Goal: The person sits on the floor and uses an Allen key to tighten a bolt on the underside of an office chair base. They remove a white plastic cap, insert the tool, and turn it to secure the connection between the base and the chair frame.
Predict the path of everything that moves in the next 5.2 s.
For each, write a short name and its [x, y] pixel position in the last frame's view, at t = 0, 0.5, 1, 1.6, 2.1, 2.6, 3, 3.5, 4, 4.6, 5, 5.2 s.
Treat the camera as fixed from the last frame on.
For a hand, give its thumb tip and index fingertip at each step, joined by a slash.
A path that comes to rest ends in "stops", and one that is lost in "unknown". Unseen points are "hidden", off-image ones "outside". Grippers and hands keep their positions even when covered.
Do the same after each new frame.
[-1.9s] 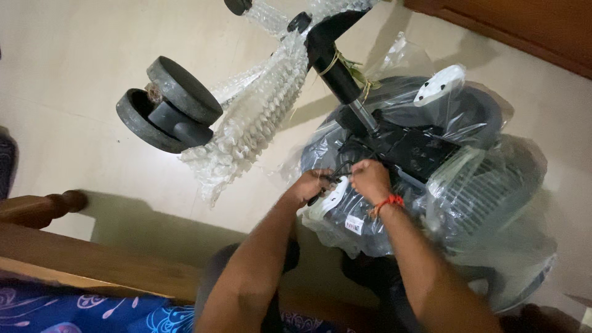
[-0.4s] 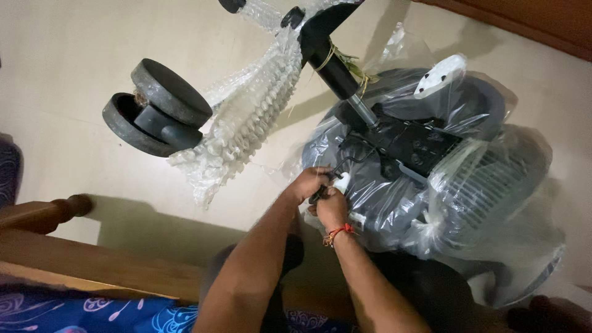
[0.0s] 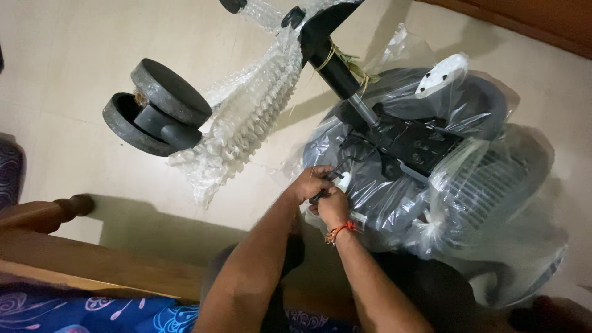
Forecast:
black Allen key: [327, 187] [326, 187] [326, 188] [327, 188] [326, 188] [326, 189] [327, 188] [330, 188] [344, 169] stops
left hand: [332, 188]/[336, 173] [331, 187]/[332, 174] [332, 186]/[338, 176] [332, 187]/[336, 175] [330, 187]/[332, 177] [327, 168]/[332, 173] [326, 166]/[326, 178] [330, 165]/[329, 180] [328, 161]/[332, 176] [325, 159]/[338, 175] [333, 177]/[336, 171] [335, 180]/[338, 171]
right hand: [320, 195]/[317, 193] [319, 194]/[315, 193] [317, 191]/[313, 188] [320, 193]/[316, 190] [320, 194]/[315, 191] [319, 195]/[317, 193] [322, 195]/[323, 188] [331, 197]/[333, 187] [360, 156]/[359, 156] [355, 155]/[356, 160] [354, 164]/[352, 165] [352, 161]/[354, 163]

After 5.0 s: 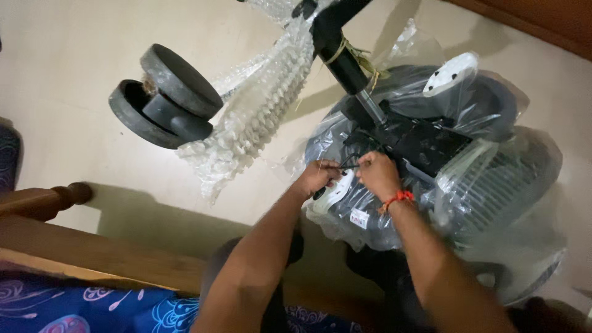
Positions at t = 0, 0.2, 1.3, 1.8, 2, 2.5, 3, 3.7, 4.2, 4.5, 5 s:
black Allen key: [348, 167] [347, 165] [348, 163] [345, 181] [340, 191] [330, 192] [332, 189] [351, 163] [352, 166] stops
right hand: [360, 161]/[358, 162] [358, 158]/[360, 161] [363, 159]/[362, 157] [353, 187]/[351, 181] [340, 206]/[338, 200] [329, 199]/[327, 197] [330, 198]/[329, 191] [363, 159]/[365, 157] [366, 161]/[365, 161] [359, 163]/[359, 162] [359, 162]/[360, 165]

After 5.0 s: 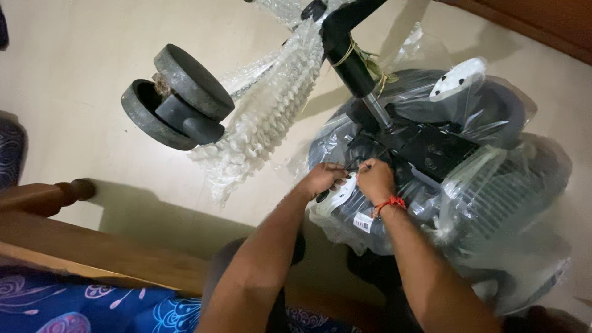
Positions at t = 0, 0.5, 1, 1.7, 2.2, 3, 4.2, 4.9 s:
black Allen key: [352, 170] [349, 188] [355, 228] hidden hidden [300, 208] [305, 202] [303, 209]
left hand: [343, 174]/[346, 173] [338, 171]/[338, 161] [339, 238]/[334, 235] [341, 227]/[339, 226] [342, 230]/[339, 228] [310, 208]/[314, 205] [319, 206]/[321, 206] [314, 201]/[319, 203]
right hand: [360, 164]/[361, 167] [357, 185]/[357, 191] [357, 180]/[359, 184] [346, 184]/[353, 184] [350, 183]/[354, 185] [344, 184]/[350, 181] [363, 195]/[363, 193] [383, 215]/[383, 218]

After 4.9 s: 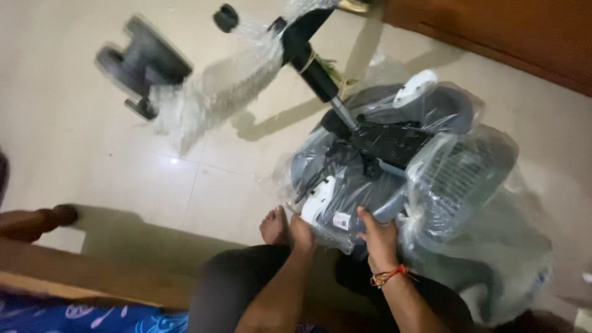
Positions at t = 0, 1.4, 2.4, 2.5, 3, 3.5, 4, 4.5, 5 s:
black Allen key: [291, 209] [298, 200] [298, 197] [300, 198] [300, 197] [298, 197] [292, 199] [283, 182] [296, 176]
left hand: [302, 201]/[307, 203] [308, 203]/[316, 198] [307, 202]/[316, 198] [309, 200]/[317, 197] [310, 202]/[318, 200] [309, 201]/[315, 196] [300, 203]/[305, 202] [297, 191]/[302, 191] [303, 185]/[309, 186]
right hand: [361, 203]/[363, 208] [324, 177]/[330, 175] [326, 170]/[331, 171] [327, 171]/[332, 172] [326, 179]/[329, 173] [356, 201]/[356, 204] [356, 208]/[367, 203] [361, 210]/[362, 211] [359, 218]/[365, 220]

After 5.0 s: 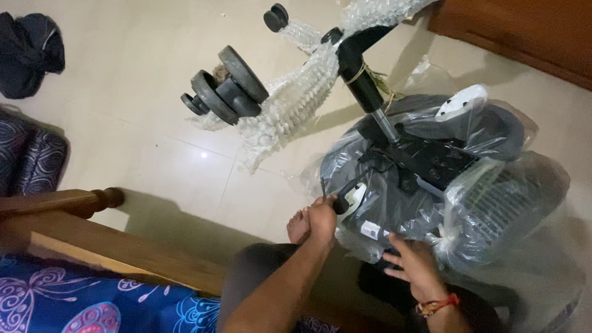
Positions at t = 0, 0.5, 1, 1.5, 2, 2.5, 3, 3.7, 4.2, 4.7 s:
black Allen key: [324, 188] [315, 186] [366, 207] [348, 200] [354, 195] [350, 197] [342, 209] stops
left hand: [330, 197]/[337, 198] [325, 194]/[330, 195] [368, 208]/[368, 207] [335, 217]/[334, 207] [339, 208]/[343, 195] [337, 208]/[341, 194] [343, 207]/[343, 195] [349, 220]/[339, 209] [349, 219]/[340, 212] [344, 215]/[340, 215]
right hand: [392, 235]/[396, 236] [369, 208]/[367, 211] [370, 195]/[372, 198] [354, 201]/[358, 203] [350, 197]/[354, 202] [349, 199]/[353, 202] [338, 209]/[344, 211] stops

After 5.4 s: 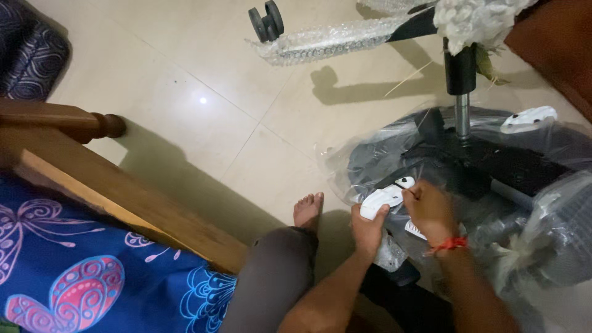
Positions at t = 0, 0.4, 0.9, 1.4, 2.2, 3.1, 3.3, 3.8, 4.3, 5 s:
black Allen key: [401, 186] [521, 229] outside hidden hidden hidden hidden [419, 190] [425, 173] [472, 182]
plastic-wrapped office chair: [490, 165] [494, 165] [494, 173] [507, 178] [520, 190] [485, 137] [477, 125] [474, 113] [477, 100] [492, 93]
left hand: [386, 207]/[370, 207] [383, 209]/[371, 207] [367, 199]/[382, 201] [372, 193]/[389, 200] [386, 220]/[409, 227] [394, 215]/[415, 219] [398, 216]/[418, 218] [407, 211]/[429, 211] [416, 207]/[448, 222] [432, 214]/[454, 229]
right hand: [404, 191]/[410, 197] [520, 230]/[525, 238] [582, 303]/outside [534, 271]/[564, 283] outside outside outside [445, 209]/[431, 194] [445, 176]/[441, 174] [485, 201]/[472, 192]

